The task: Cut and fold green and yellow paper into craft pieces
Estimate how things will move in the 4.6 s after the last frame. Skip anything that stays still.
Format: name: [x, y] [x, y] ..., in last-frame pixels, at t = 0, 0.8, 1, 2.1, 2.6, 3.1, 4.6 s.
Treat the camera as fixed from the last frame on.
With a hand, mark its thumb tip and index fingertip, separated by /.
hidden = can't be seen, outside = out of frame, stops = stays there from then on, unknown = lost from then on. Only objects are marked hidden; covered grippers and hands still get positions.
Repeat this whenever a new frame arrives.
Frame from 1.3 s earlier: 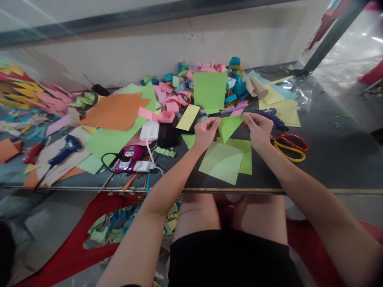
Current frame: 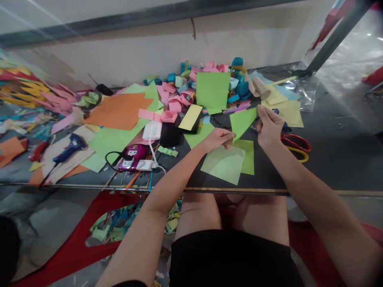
green folded paper triangle: [241, 122] [241, 120] [241, 120] [243, 119] [241, 120] [232, 142] [244, 139]
left hand: [239, 133]/[232, 141] [238, 132]/[234, 143] [239, 134]/[234, 145] [240, 138]/[234, 147] [238, 140]/[235, 148] [231, 123]/[232, 129] [240, 143]/[235, 148]
right hand: [258, 107]/[254, 107] [259, 106]/[256, 108] [258, 107]/[255, 107] [260, 106]/[258, 107] [258, 107]/[256, 108] [234, 124]/[236, 125] [241, 121]/[245, 121]

